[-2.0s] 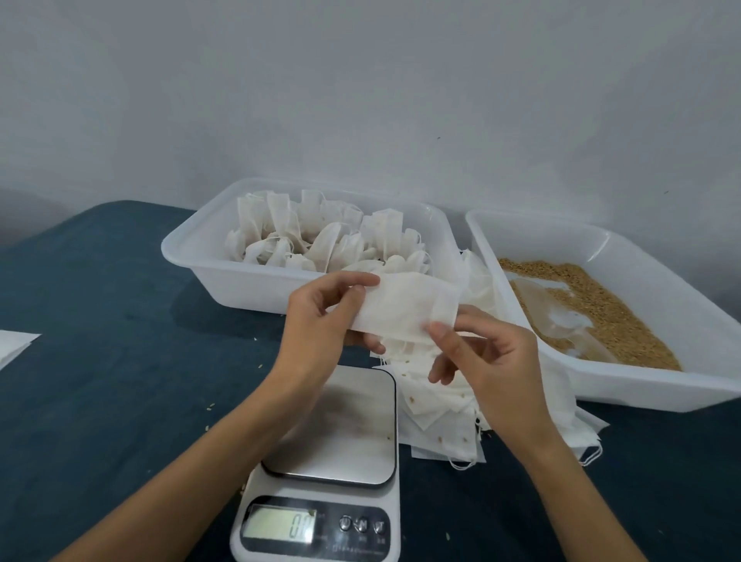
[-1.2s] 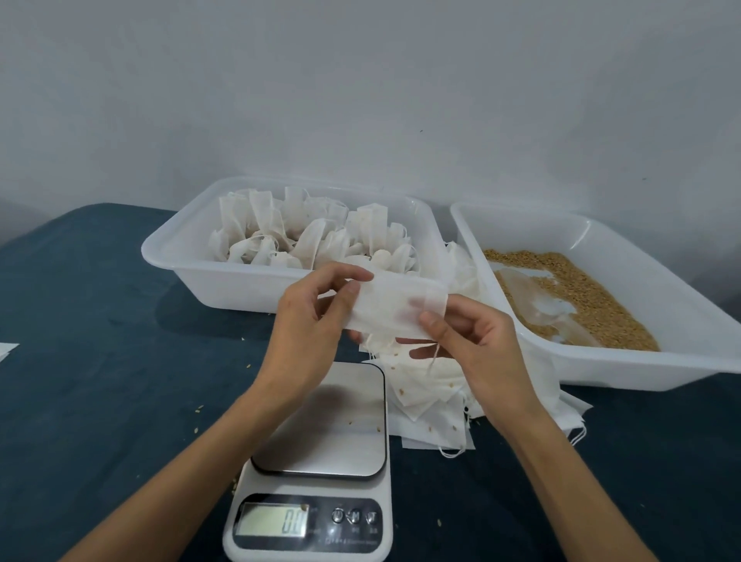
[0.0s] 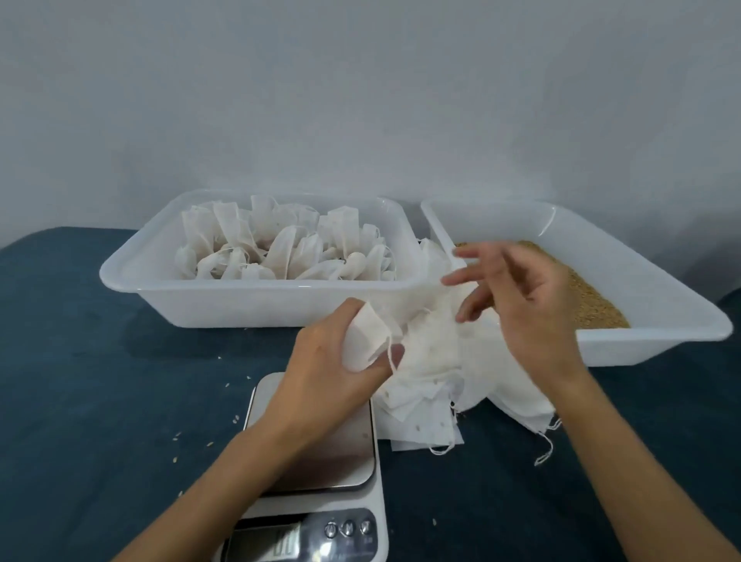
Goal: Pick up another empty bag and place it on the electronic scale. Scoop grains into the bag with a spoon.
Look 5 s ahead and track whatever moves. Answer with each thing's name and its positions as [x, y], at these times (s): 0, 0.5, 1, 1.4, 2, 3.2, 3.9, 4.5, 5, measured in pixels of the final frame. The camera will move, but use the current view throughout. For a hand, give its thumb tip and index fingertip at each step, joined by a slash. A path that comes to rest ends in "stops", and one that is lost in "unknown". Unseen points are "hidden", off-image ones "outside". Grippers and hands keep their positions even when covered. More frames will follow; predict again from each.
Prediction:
white drawstring bag: [366, 340] [342, 326] [339, 323] [339, 323] [352, 330] [352, 331] [357, 336] [341, 343] [354, 355]
clear plastic scoop: [521, 287] [525, 284] [532, 311] [541, 315] [534, 274] [542, 309] [530, 276] [440, 301] [427, 307]
left hand: [402, 343]/[378, 341] [384, 333]/[366, 325] [379, 326]/[364, 319] [385, 329]/[369, 314] [396, 342]/[382, 322] [395, 343]/[384, 323] [400, 351]/[389, 326] [382, 360]/[367, 343] [401, 375]/[379, 332]
right hand: [483, 247]/[459, 252] [549, 317]/[565, 302] [577, 312]/[576, 319] [585, 323]/[567, 320] [581, 291]/[568, 279] [578, 317]/[576, 318] [576, 284]/[565, 276] [502, 294]/[476, 281] [484, 289]/[453, 276]

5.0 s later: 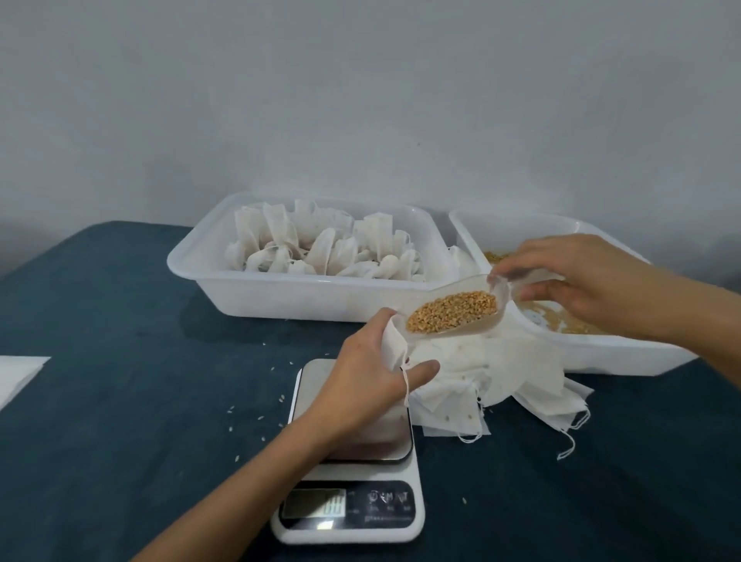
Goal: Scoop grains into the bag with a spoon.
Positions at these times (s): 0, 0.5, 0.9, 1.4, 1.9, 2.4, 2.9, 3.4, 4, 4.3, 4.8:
clear plastic scoop: [460, 307] [451, 311] [449, 304] [442, 313] stops
left hand: [438, 365]/[417, 326] [437, 362]/[415, 322] [442, 354]/[410, 315] [436, 355]/[410, 316] [433, 356]/[410, 318] [430, 351]/[412, 316] [427, 352]/[409, 316] [433, 356]/[410, 312] stops
right hand: [517, 292]/[488, 279] [511, 294]/[481, 281] [512, 281]/[481, 266] [505, 286]/[474, 270] [505, 287]/[474, 272] [505, 286]/[473, 269] [500, 286]/[468, 269] stops

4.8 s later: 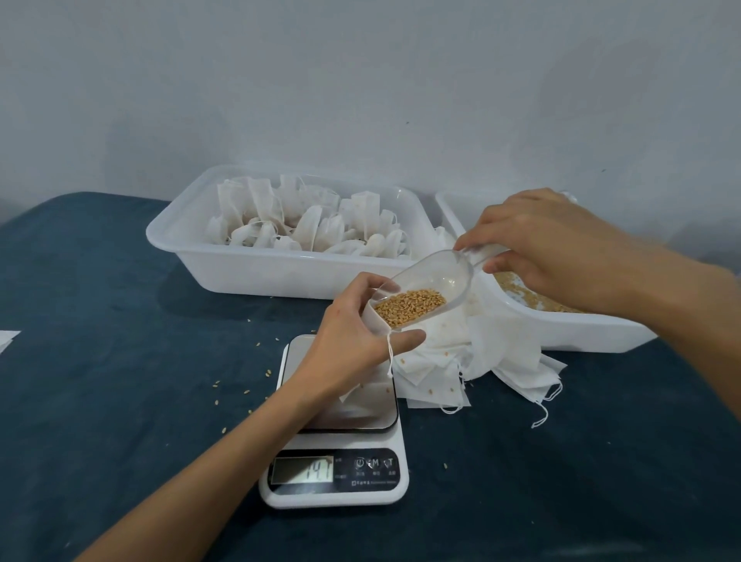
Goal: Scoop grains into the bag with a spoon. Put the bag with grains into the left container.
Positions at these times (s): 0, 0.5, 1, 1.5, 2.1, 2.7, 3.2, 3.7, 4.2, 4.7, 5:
white drawstring bag: [375, 323] [375, 325] [376, 326] [376, 325] [374, 331] [362, 332] [371, 332] [327, 201] hidden hidden hidden
clear plastic scoop: [427, 291] [427, 288] [427, 289] [429, 288] [437, 282] [523, 268] [501, 277] [520, 287] stops
left hand: [421, 333]/[400, 291] [421, 334]/[401, 291] [419, 336]/[400, 293] [416, 336]/[399, 295] [406, 333]/[396, 293] [369, 281]/[392, 290] [378, 279]/[402, 292] [315, 165]/[336, 167] [308, 186]/[312, 188] [429, 201]/[433, 200] [438, 221]/[436, 225]
right hand: [485, 261]/[454, 247] [484, 254]/[451, 240] [484, 256]/[452, 243] [486, 259]/[455, 246] [498, 281]/[475, 268] [555, 285]/[565, 287] [523, 243]/[519, 246] [423, 304]/[420, 308] [423, 305]/[417, 309] [439, 291]/[434, 294] [436, 293]/[431, 298]

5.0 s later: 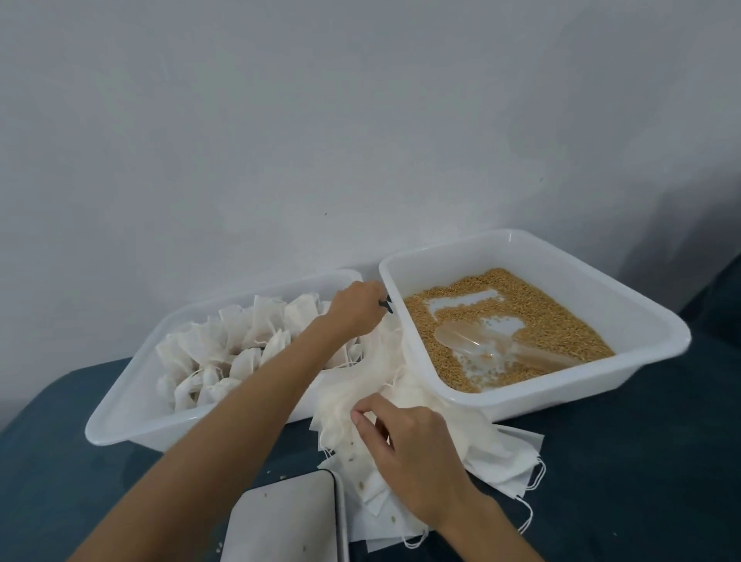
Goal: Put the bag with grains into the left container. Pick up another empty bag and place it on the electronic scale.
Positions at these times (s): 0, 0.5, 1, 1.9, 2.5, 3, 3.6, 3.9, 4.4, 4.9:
white drawstring bag: hidden [386, 331] [375, 320] [295, 561] outside [286, 557] [312, 527] [304, 531] [298, 548] outside
left hand: [376, 303]/[377, 305] [381, 299]/[388, 301] [361, 294]/[361, 295] [309, 502]/[314, 517] [308, 535]/[303, 554] [306, 547]/[300, 550] [289, 528]/[295, 517] [264, 510]/[290, 534] [258, 517]/[278, 560] [243, 526]/outside
right hand: [355, 415]/[354, 419] [357, 413]/[356, 415] [356, 420]/[356, 421] outside/[289, 529] outside/[327, 549] outside [339, 518]/[352, 531] [338, 514]/[357, 552] [319, 546]/outside outside

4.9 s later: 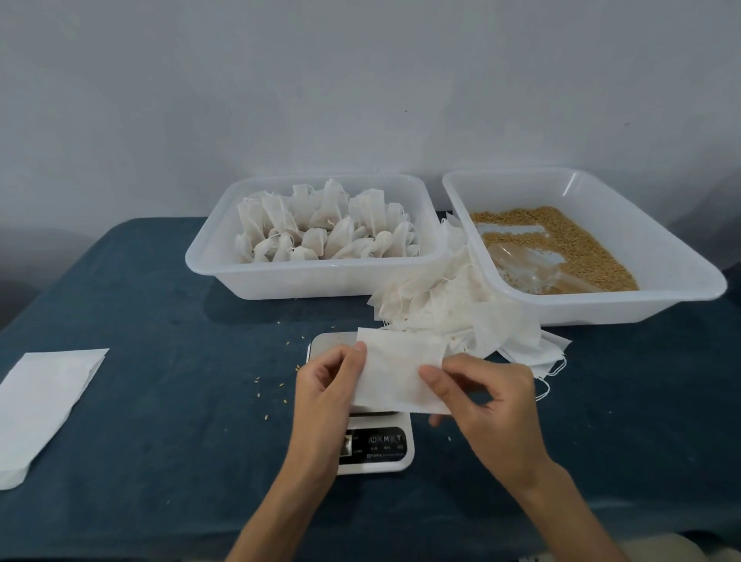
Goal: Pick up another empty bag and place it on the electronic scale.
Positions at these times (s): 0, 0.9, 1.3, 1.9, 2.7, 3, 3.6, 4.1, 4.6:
clear plastic scoop: [528, 265] [528, 265] [528, 265] [568, 232] [514, 243] [493, 245] [497, 247] [507, 239] [468, 224]
white drawstring bag: [401, 371] [406, 359] [368, 310] [364, 313] [361, 315] [361, 315] [361, 314] [368, 314] [359, 311]
left hand: [362, 338]/[371, 372] [418, 377]/[415, 318] [402, 319]/[387, 306] [396, 325]/[388, 311] [392, 326]/[385, 314] [393, 327]/[386, 314] [392, 327]/[386, 314] [400, 323]/[392, 310] [392, 313]/[380, 300]
right hand: [423, 364]/[428, 387] [405, 347]/[400, 348] [561, 249]/[563, 237] [582, 267]/[603, 249] [525, 263]/[541, 271] [512, 272]/[517, 283] [498, 270]/[507, 275] [531, 252]/[544, 259] [496, 247]/[497, 247]

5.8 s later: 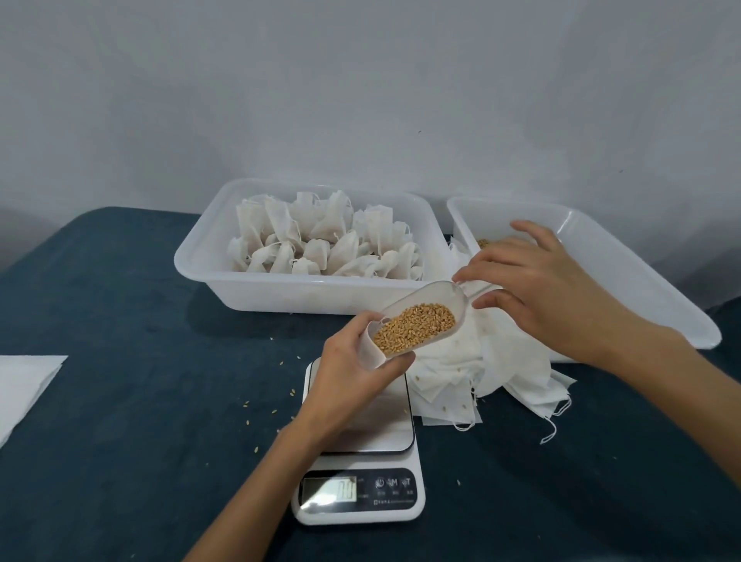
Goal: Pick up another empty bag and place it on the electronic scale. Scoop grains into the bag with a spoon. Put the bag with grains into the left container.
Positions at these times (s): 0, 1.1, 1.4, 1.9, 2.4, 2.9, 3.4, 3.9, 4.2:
clear plastic scoop: [423, 319] [425, 318] [432, 319] [431, 321] [427, 323] [436, 334] [433, 337] [441, 322] [490, 270]
white drawstring bag: [370, 348] [377, 352] [383, 353] [380, 355] [377, 362] [388, 367] [384, 380] [387, 380] [385, 347]
left hand: [410, 353]/[398, 329] [422, 353]/[406, 331] [429, 353]/[415, 330] [428, 356]/[414, 333] [423, 359]/[408, 329] [427, 365]/[414, 331] [421, 372]/[415, 322] [392, 343]/[410, 326] [390, 305]/[408, 292]
right hand: [477, 301]/[462, 278] [491, 282]/[468, 265] [498, 283]/[476, 268] [498, 285]/[477, 272] [492, 291]/[471, 274] [497, 318]/[480, 298] [490, 331]/[476, 309] [495, 325]/[484, 302] [532, 293]/[529, 270]

